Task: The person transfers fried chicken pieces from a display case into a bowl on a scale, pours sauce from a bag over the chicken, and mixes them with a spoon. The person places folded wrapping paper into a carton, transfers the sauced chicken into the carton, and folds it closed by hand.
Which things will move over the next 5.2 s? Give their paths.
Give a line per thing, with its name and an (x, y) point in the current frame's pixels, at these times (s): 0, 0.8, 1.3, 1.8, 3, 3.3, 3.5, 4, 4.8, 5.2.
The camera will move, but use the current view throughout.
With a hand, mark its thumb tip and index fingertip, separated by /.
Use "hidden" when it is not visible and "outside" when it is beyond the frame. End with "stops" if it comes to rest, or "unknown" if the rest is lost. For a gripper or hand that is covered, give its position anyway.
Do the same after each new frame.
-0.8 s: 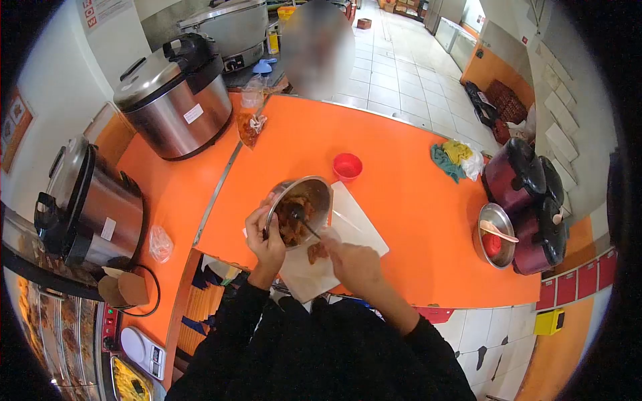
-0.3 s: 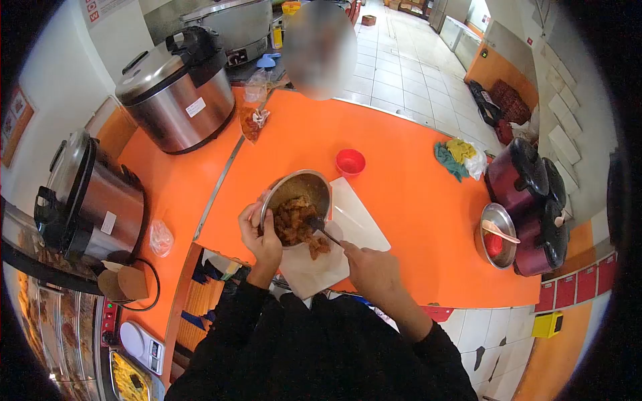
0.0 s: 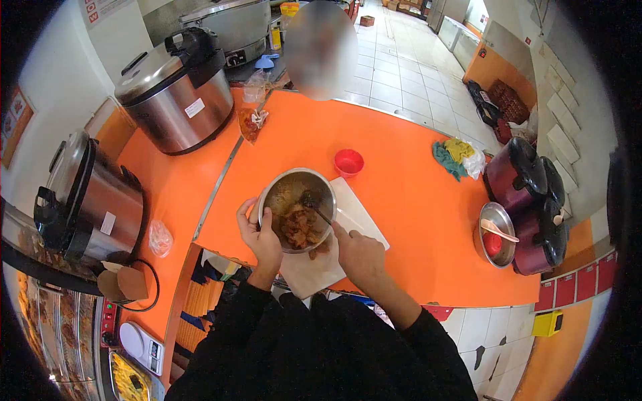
black spoon: (319, 211) (331, 231) (320, 230) (331, 231) (323, 234) (328, 234) (327, 234) (299, 230) (319, 238) (310, 244)
sauced fried chicken pieces: (300, 228) (303, 230) (300, 223) (304, 226) (306, 225) (300, 215) (299, 213) (305, 218) (310, 246) (314, 248)
left hand: (266, 209)/(252, 200) (271, 209)/(257, 198) (272, 207)/(257, 196) (273, 208)/(259, 198) (279, 207)/(270, 198) (276, 205)/(266, 198) (275, 206)/(265, 199) (269, 207)/(259, 201) (264, 212)/(256, 207) (263, 213)/(255, 208)
right hand: (346, 242)/(339, 225) (356, 241)/(351, 236) (346, 245)/(341, 238) (358, 241)/(352, 234) (349, 245)/(345, 240) (358, 246)/(352, 241) (357, 244)/(351, 239) (322, 252)/(316, 237) (344, 259)/(339, 247) (341, 270)/(331, 253)

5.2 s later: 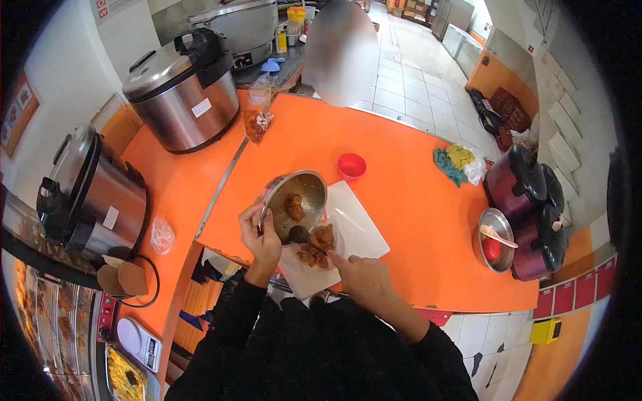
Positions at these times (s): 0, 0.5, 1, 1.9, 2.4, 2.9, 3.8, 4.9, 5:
stainless steel saucepan bowl: (294, 206) (268, 195) (232, 196) (221, 195) stops
black spoon: (312, 245) (335, 235) (238, 213) (234, 206) stops
printed paper food carton: (310, 272) (310, 272) (310, 272) (310, 272) (310, 272) (310, 272) (309, 223) (311, 245) (311, 245)
white wrapping paper: (312, 259) (312, 259) (312, 259) (294, 238) (302, 240) (307, 243) (307, 243) hidden hidden
left hand: (268, 211)/(260, 206) (237, 204)/(223, 198) (202, 211)/(192, 209) (291, 255)/(276, 239) (303, 258)/(294, 238) (312, 256)/(311, 235) (319, 260)/(307, 213) (296, 263)/(286, 250) (293, 260)/(287, 251)
right hand: (343, 269)/(333, 253) (362, 259)/(357, 248) (253, 225)/(254, 214) (331, 244)/(333, 225) (305, 264)/(304, 240) (318, 255)/(318, 229) (316, 191)/(324, 171) (334, 268)/(323, 260) (334, 269)/(324, 259)

